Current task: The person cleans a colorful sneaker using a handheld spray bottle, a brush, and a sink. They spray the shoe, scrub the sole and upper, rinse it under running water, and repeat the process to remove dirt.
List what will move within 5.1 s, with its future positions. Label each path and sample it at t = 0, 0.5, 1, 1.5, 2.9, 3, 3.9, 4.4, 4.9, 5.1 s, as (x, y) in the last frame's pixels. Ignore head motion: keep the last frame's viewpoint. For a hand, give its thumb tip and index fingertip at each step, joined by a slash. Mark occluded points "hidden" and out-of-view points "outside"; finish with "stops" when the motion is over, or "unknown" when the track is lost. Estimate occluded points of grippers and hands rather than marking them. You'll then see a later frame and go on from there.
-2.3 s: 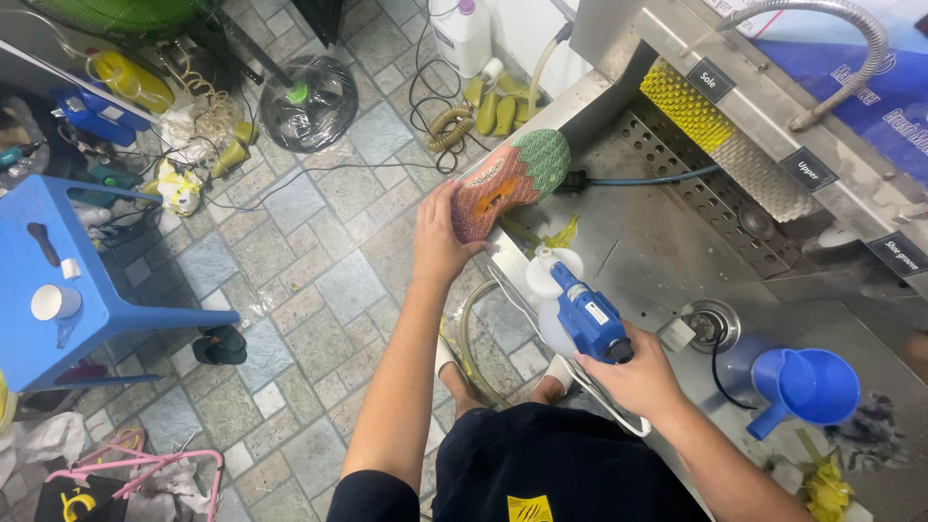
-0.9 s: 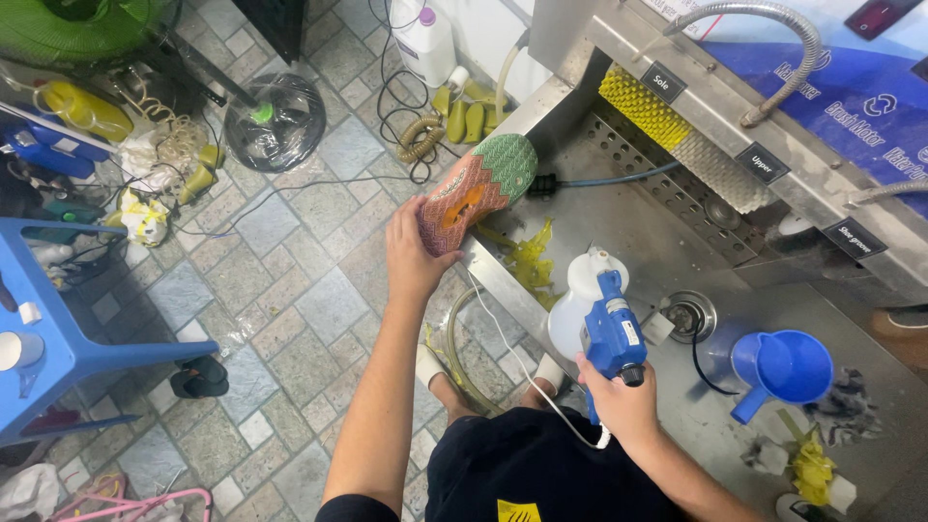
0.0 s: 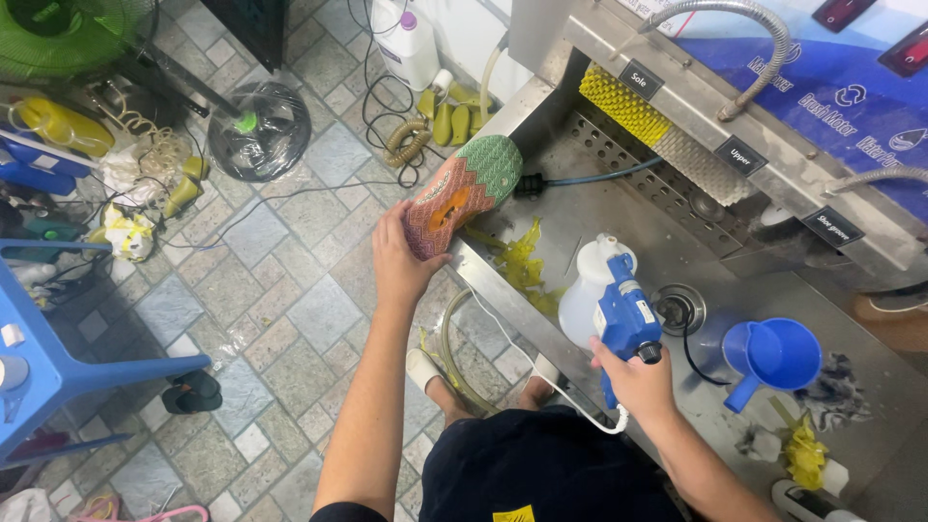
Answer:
blue spray gun with white bottle: (619, 310) (619, 313) (556, 328) (542, 325) (533, 322) (534, 322) (536, 313) (544, 303) stops
left hand: (449, 261)/(406, 203) (448, 261)/(405, 203) (448, 262)/(405, 202) (446, 261)/(405, 201) (447, 262)/(406, 201) (448, 261)/(406, 201) (447, 262)/(404, 202) (432, 248)/(412, 202) stops
right hand: (594, 342)/(598, 345) (597, 349)/(604, 345) (553, 372)/(558, 356) (541, 368)/(544, 349) (538, 367)/(540, 330) (537, 365)/(540, 332) (539, 357)/(547, 330) (543, 348)/(552, 339) (548, 339)/(557, 329) (551, 342)/(559, 332)

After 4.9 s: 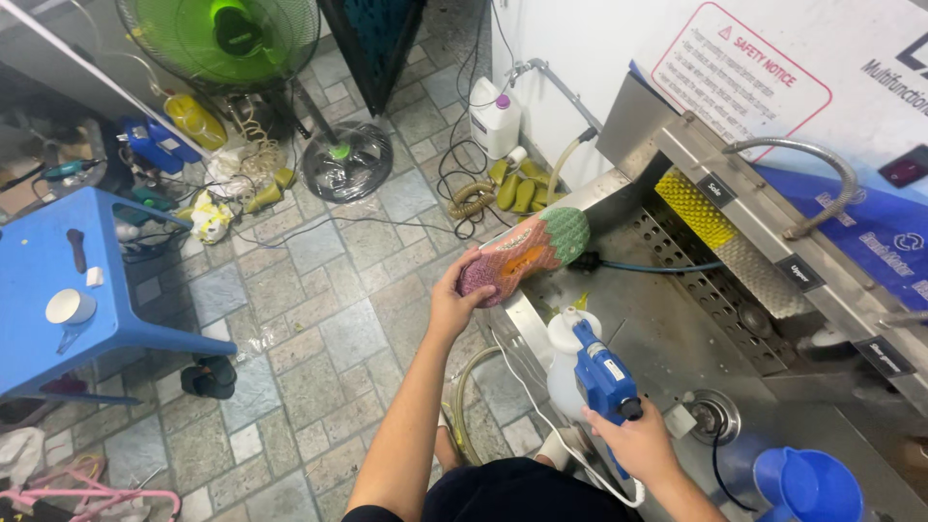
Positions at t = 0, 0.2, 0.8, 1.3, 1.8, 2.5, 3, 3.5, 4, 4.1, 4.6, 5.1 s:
blue spray gun with white bottle: (597, 371) (599, 375) (582, 378) (579, 377) (579, 376) (575, 372) (573, 370) (572, 371) (575, 365) (575, 364) stops
right hand: (589, 412)/(599, 405) (592, 416)/(601, 409) (580, 421)/(588, 410) (578, 421)/(584, 401) (578, 417)/(584, 394) (577, 415)/(585, 393) (574, 412)/(583, 390) (575, 414)/(581, 389) (573, 404)/(582, 393) (572, 406)/(580, 392) (573, 404)/(582, 387) (574, 398)/(583, 392)

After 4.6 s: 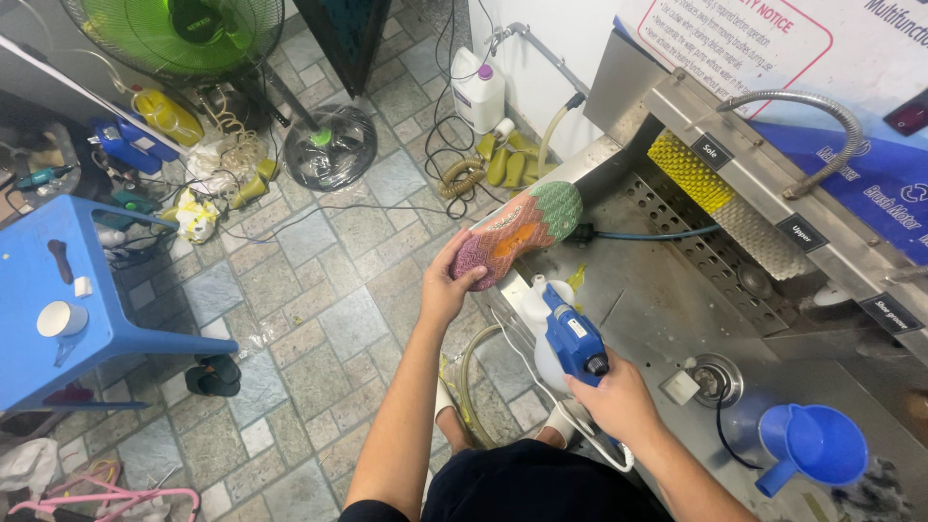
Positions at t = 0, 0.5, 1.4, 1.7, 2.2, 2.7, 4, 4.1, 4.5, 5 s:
blue spray gun with white bottle: (568, 336) (573, 332) (569, 333) (571, 332) (635, 347) (595, 354) (576, 345) stops
right hand: (569, 379)/(578, 360) (571, 372)/(579, 365) (568, 373)/(576, 363) (574, 373)/(582, 360) (628, 392)/(637, 388) (599, 398)/(606, 365) (581, 387)/(585, 353) stops

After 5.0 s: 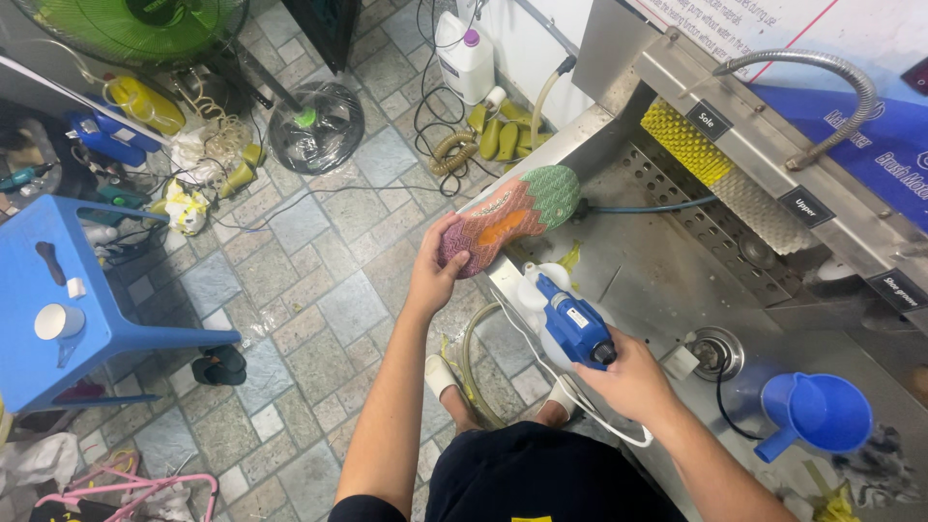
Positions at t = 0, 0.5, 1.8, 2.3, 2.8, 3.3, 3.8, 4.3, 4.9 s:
colorful sneaker with green, orange and purple sole: (509, 218) (516, 221) (526, 222) (524, 221) (523, 221) (515, 218) (496, 208) stops
blue spray gun with white bottle: (570, 322) (614, 324) (637, 341) (634, 340) (631, 341) (625, 360) (598, 342) (575, 323) (576, 320)
left hand: (468, 257)/(459, 217) (462, 256)/(457, 217) (462, 253)/(469, 215) (461, 252)/(468, 216) (460, 252)/(468, 215) (476, 261)/(461, 208) (478, 243)/(462, 191) stops
right hand: (578, 366)/(582, 331) (605, 367)/(613, 369) (629, 388)/(634, 388) (628, 386)/(635, 380) (626, 385)/(635, 378) (614, 406)/(616, 384) (583, 385)/(588, 384) (562, 366)/(569, 352) (561, 360)/(565, 351)

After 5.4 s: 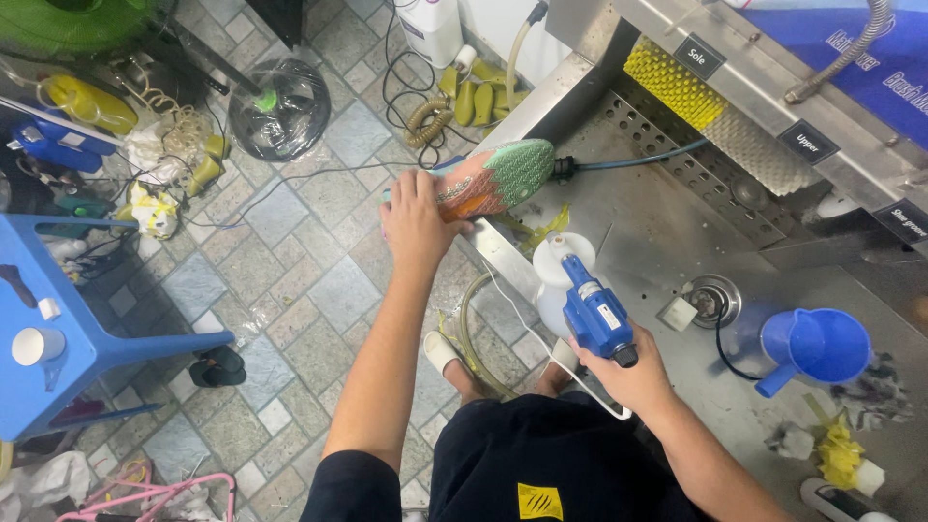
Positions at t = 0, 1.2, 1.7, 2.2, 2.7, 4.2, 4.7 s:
blue spray gun with white bottle: (587, 307) (594, 292) (583, 299) (575, 295) (571, 297) (582, 295) (589, 302)
left hand: (471, 232)/(433, 181) (464, 210)/(435, 143) (470, 212)/(444, 146) stops

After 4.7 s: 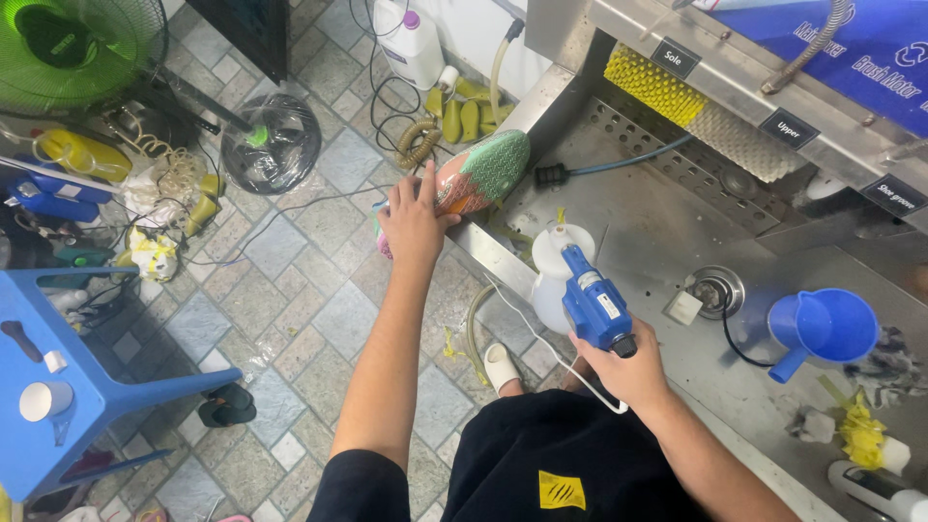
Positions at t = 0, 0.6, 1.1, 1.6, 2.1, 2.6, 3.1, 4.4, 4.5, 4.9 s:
blue spray gun with white bottle: (587, 300) (593, 305) (592, 303) (586, 303) (571, 307) (565, 306) (567, 299) (561, 301) stops
right hand: (576, 338)/(584, 318) (575, 340)/(580, 323) (577, 339)/(580, 328) (576, 339)/(579, 319) (571, 344)/(574, 318) (567, 341)/(570, 315) (568, 338)/(570, 308) stops

